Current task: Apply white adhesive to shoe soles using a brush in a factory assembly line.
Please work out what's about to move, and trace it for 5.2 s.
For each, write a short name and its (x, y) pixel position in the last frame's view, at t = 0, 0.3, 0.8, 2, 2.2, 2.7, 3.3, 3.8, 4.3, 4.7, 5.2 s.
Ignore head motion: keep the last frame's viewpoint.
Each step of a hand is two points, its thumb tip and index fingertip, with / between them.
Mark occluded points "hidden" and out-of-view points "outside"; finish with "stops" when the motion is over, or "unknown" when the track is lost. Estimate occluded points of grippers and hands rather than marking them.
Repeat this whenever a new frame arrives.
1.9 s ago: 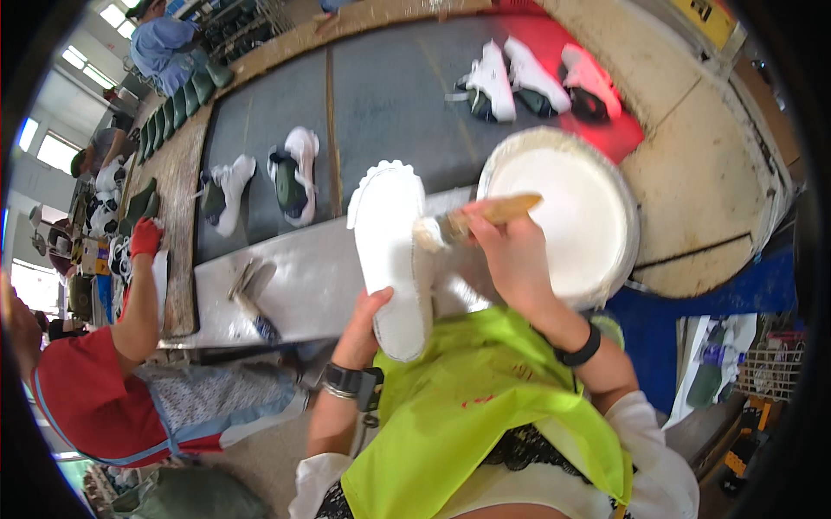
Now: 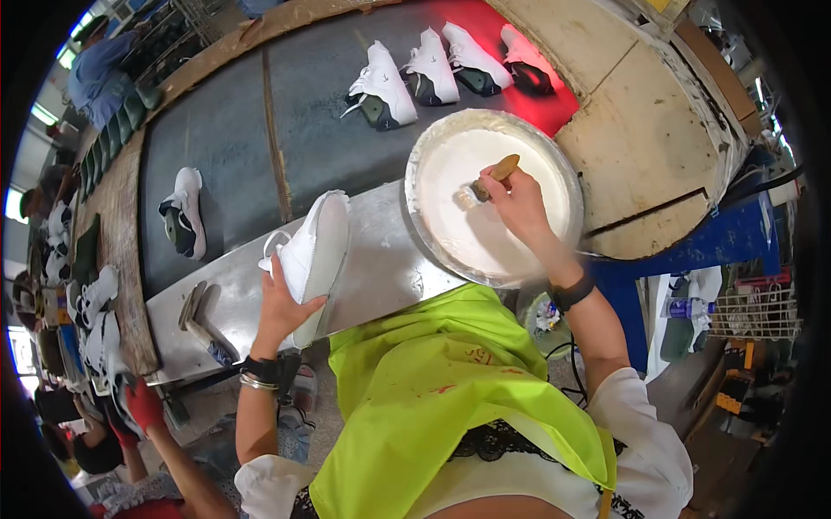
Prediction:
wooden-handled glue brush: (487, 182) (484, 182) (405, 176) (370, 220) (375, 179) (363, 220) (359, 200) (372, 190) (337, 182) (365, 198) (443, 196)
white sneaker on green last: (312, 263) (318, 258) (354, 281) (356, 284) (364, 282) (367, 290) (365, 288) (361, 286) (329, 293) (321, 298) (319, 145)
left hand: (319, 296)/(268, 252) (324, 289)/(277, 247) (370, 311)/(343, 275) (375, 315)/(339, 277) (385, 313)/(341, 277) (389, 311)/(337, 278) (381, 314)/(341, 275) (373, 316)/(338, 274) (336, 325)/(329, 293) (325, 330)/(330, 307) (316, 165)/(316, 159)
right hand: (484, 177)/(484, 177) (481, 180)/(485, 182) (406, 176)/(400, 173) (364, 218)/(364, 212) (368, 190)/(368, 189) (358, 232)/(364, 225) (353, 213)/(356, 207) (367, 210)/(369, 206) (334, 196)/(338, 191) (366, 206)/(361, 206) (436, 199)/(433, 198)

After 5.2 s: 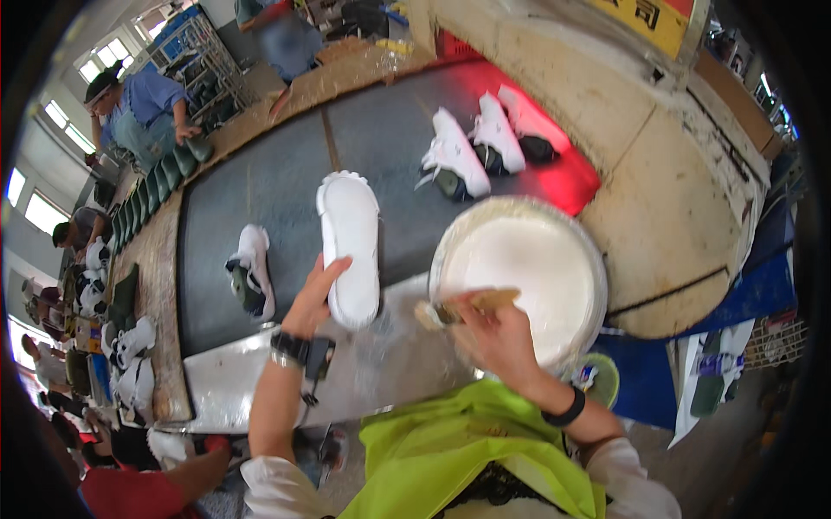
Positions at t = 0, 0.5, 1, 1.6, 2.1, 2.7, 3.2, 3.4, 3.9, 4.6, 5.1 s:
wooden-handled glue brush: (465, 306) (504, 277) (526, 289) (556, 333) (563, 357) (498, 288) (475, 283) (424, 309) (458, 323) (395, 301) (383, 311)
white sneaker on green last: (349, 247) (401, 175) stops
white sneaker on green last: (251, 271) (251, 271) (235, 285) (323, 310) (330, 375) (345, 361) (406, 371) (409, 370) (404, 368) (413, 371) (416, 370)
left hand: (347, 264)/(348, 252) (373, 196)/(336, 182) (247, 298)/(212, 300) (307, 344)/(301, 297) (307, 388)/(340, 369) (355, 413)/(335, 378) (409, 417)/(382, 376) (415, 414)/(386, 373) (408, 413)/(384, 373) (421, 406)/(387, 368) (424, 399)/(389, 364)
right hand: (458, 311)/(456, 307) (507, 277)/(500, 271) (530, 283)/(522, 279) (562, 330)/(550, 320) (569, 354)/(556, 343) (494, 290)/(506, 290) (471, 285)/(467, 278) (418, 316)/(417, 309) (451, 319)/(453, 314) (391, 304)/(393, 297) (382, 322)/(385, 314)

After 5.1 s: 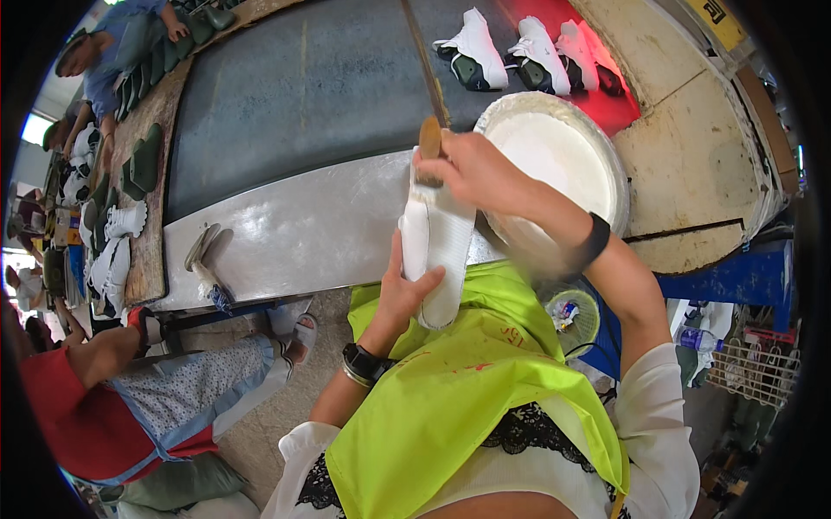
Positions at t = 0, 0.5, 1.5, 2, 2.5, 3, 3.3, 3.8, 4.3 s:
wooden-handled glue brush: (428, 152) (429, 164) (474, 187) (513, 177) (580, 152) (517, 200) (510, 246) (539, 244) (540, 220)
white sneaker on green last: (438, 236) (435, 233) (396, 228) (393, 133) (441, 56) (472, 58) stops
left hand: (441, 270)/(405, 229) (438, 272)/(405, 231) (390, 275)/(388, 248) (385, 163)/(382, 149) (434, 76)/(413, 59) (498, 222)/(506, 208) (489, 264)/(496, 266) (524, 259)/(527, 260) (466, 230)/(469, 223)
right hand: (426, 162)/(428, 158) (426, 170)/(431, 163) (470, 184)/(467, 179) (515, 174)/(510, 171) (573, 148)/(569, 141) (516, 211)/(526, 192) (499, 251)/(517, 238) (529, 248)/(545, 233) (516, 226)/(516, 210)

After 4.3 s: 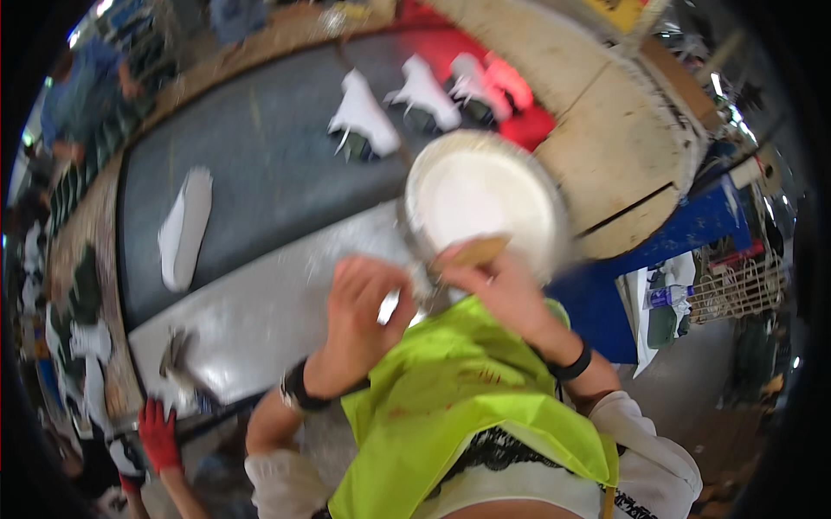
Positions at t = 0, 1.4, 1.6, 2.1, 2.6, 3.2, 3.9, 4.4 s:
wooden-handled glue brush: (465, 258) (506, 195) (504, 198) (448, 208) (428, 200) (408, 195) (367, 241) (382, 230)
white sneaker on green last: (184, 228) (198, 229) (227, 237) (373, 311) (392, 303) stops
left hand: (400, 291)/(401, 285) (203, 246)/(190, 246) (218, 256)/(220, 262) (373, 359)/(370, 340) (404, 346)/(377, 322) (406, 351)/(369, 324) (414, 348)/(370, 320) (412, 348)/(367, 322)
right hand: (445, 272)/(440, 257) (509, 190)/(499, 190) (509, 189)/(499, 188) (447, 211)/(455, 213) (430, 198)/(426, 192) (400, 201)/(404, 197) (363, 255)/(368, 249) (378, 240)/(378, 232)

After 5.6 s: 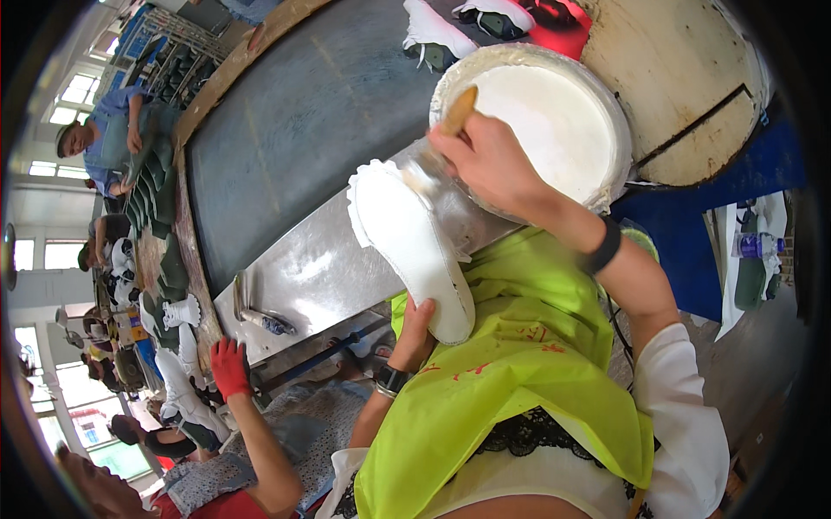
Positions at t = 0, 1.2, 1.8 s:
wooden-handled glue brush: (441, 135) (434, 123) (526, 142)
white sneaker on green last: (409, 248) hidden (383, 265)
right hand: (438, 144)/(443, 151) (429, 128)/(434, 124) (521, 140)/(509, 136)

